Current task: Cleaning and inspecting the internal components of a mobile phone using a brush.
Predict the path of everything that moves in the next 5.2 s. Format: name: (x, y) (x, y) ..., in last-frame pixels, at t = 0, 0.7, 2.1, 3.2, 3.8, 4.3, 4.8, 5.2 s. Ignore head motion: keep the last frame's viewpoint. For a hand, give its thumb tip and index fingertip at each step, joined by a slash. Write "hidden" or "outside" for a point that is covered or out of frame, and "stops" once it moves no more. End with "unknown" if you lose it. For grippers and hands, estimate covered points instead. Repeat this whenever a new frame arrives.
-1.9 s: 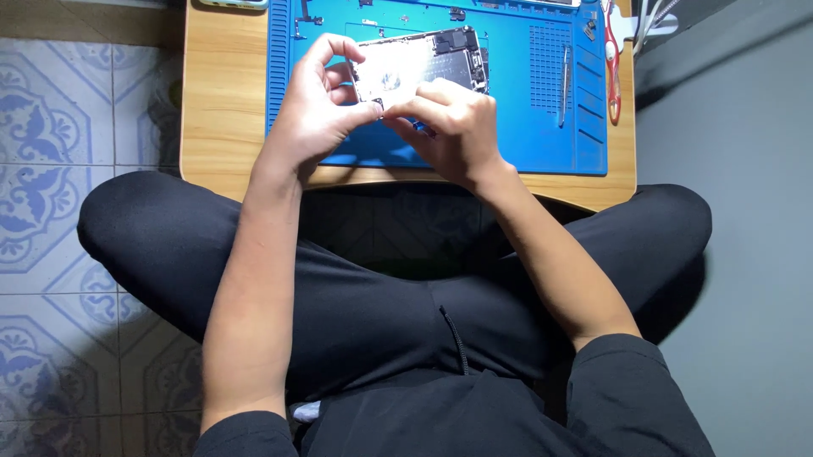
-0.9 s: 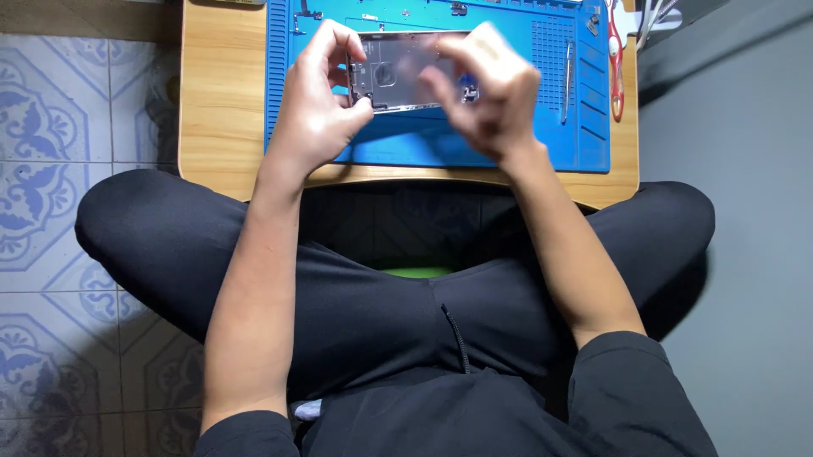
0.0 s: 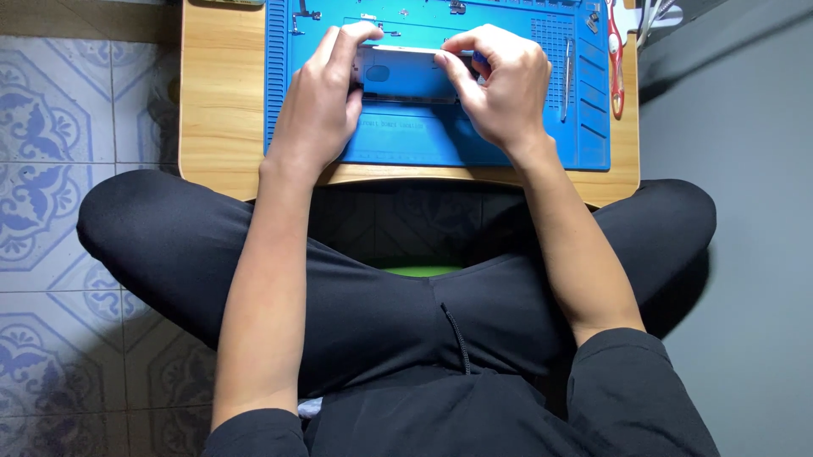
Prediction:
metal tweezers: (567, 80) (567, 80) (567, 80) (567, 80) (603, 14) (587, 18) (583, 21) (576, 27)
small blue screwdriver: (480, 61) (503, 18) outside stops
left hand: (350, 94)/(375, 29) (352, 91)/(370, 31) (348, 95)/(365, 36) (341, 91)/(357, 26) stops
right hand: (438, 50)/(445, 50) outside outside (553, 53)/(547, 52) (547, 47)/(545, 46) (538, 38)/(537, 27) stops

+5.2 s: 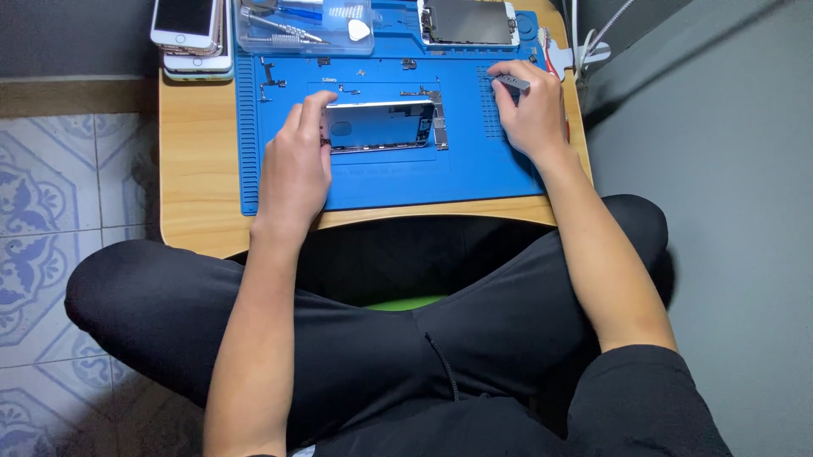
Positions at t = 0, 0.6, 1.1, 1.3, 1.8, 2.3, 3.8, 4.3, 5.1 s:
metal tweezers: (511, 83) (509, 84) (509, 83) (510, 83) (510, 81) (509, 81) (510, 78) (531, 63) (419, 137)
right hand: (498, 83)/(491, 71) (497, 84)/(489, 71) (496, 83)/(489, 72) (497, 83)/(488, 70) (496, 82)/(489, 69) (496, 81)/(487, 70) (496, 78)/(490, 68) (506, 64)/(499, 57) (393, 147)/(384, 142)

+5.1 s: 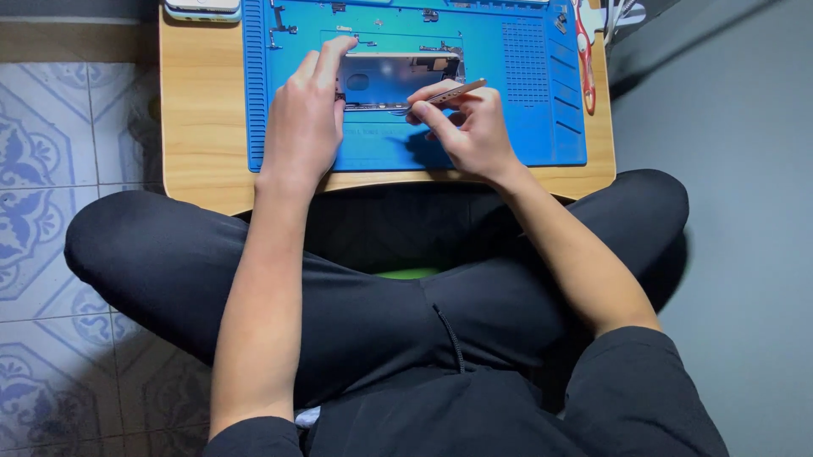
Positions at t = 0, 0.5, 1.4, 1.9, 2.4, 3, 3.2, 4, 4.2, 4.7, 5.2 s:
metal tweezers: (445, 96) (420, 99) (409, 91) (395, 89) (395, 89) (395, 88) (398, 87) (491, 85) (530, 63) (547, 79) (544, 80)
right hand: (416, 108)/(407, 102) (389, 113)/(383, 107) (382, 103)/(375, 100) (370, 100)/(363, 97) (369, 99)/(364, 96) (369, 99)/(363, 96) (369, 98)/(364, 94) (454, 78)/(454, 51) (529, 51)/(530, 10) (552, 58)/(549, 42) (549, 61)/(549, 46)

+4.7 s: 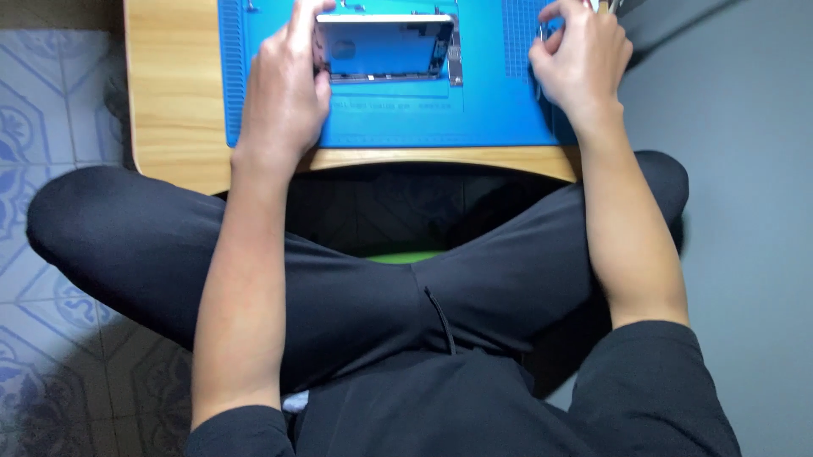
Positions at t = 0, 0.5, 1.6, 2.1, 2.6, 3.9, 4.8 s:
silver phone back housing: (384, 48) (382, 53) (382, 54) (383, 56) (382, 57) (371, 60) (376, 60)
metal tweezers: (541, 57) (539, 58) (544, 49) (540, 44) (538, 42) (521, 35) (521, 35)
left hand: (315, 75)/outside (315, 79)/(325, 1) (315, 82)/(323, 2) (316, 83)/(322, 5) (315, 83)/(322, 5) (310, 83)/(316, 14) (313, 86)/(322, 12)
right hand: (547, 35)/(544, 18) (544, 38)/(544, 22) (546, 20)/(546, 15) (548, 25)/(545, 9) (545, 21)/(544, 7) outside (376, 68)/(385, 44)

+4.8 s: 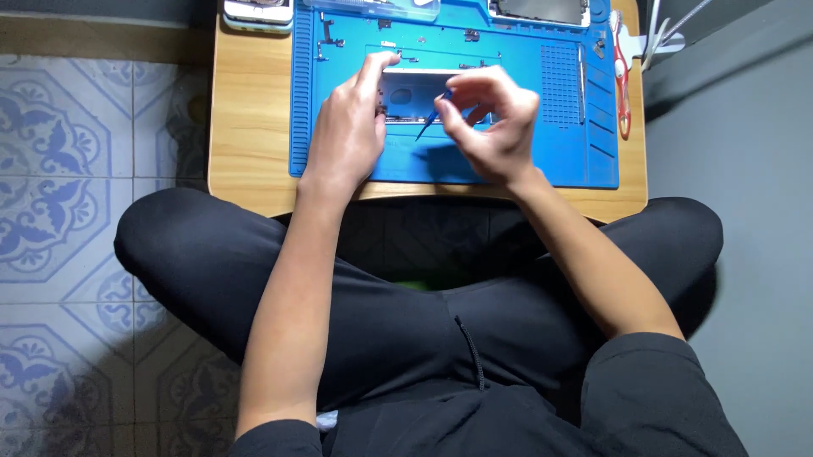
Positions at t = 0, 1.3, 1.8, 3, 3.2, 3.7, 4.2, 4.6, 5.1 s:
small blue screwdriver: (436, 110) (406, 91) (404, 91) (390, 85) (390, 79) (387, 78) stops
right hand: (438, 106)/(449, 86) (398, 106)/(422, 66) (398, 108)/(419, 69) (388, 101)/(390, 73) (385, 96)/(394, 72) (384, 72)/(397, 83) (389, 79)/(388, 69) stops

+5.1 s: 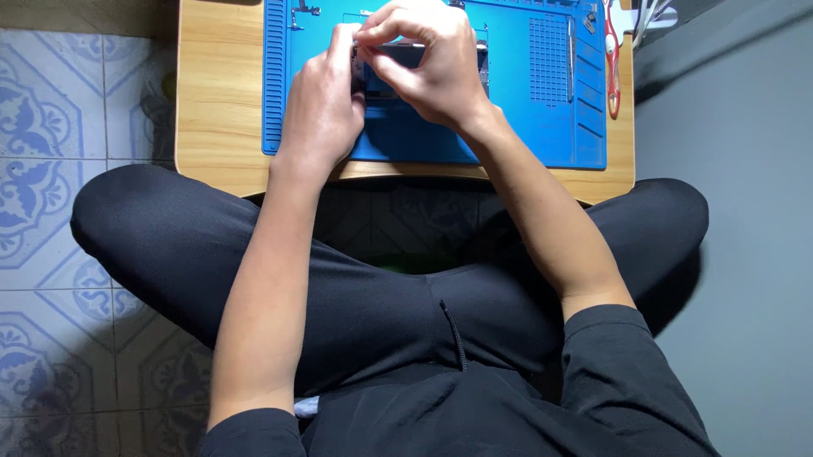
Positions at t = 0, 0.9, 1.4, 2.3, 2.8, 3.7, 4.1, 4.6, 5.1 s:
right hand: (365, 54)/(363, 45) (359, 50)/(366, 46) (358, 48)/(365, 47) (363, 56)/(364, 52) (360, 60)/(364, 52) (361, 53)/(375, 63) (365, 51)/(369, 46) stops

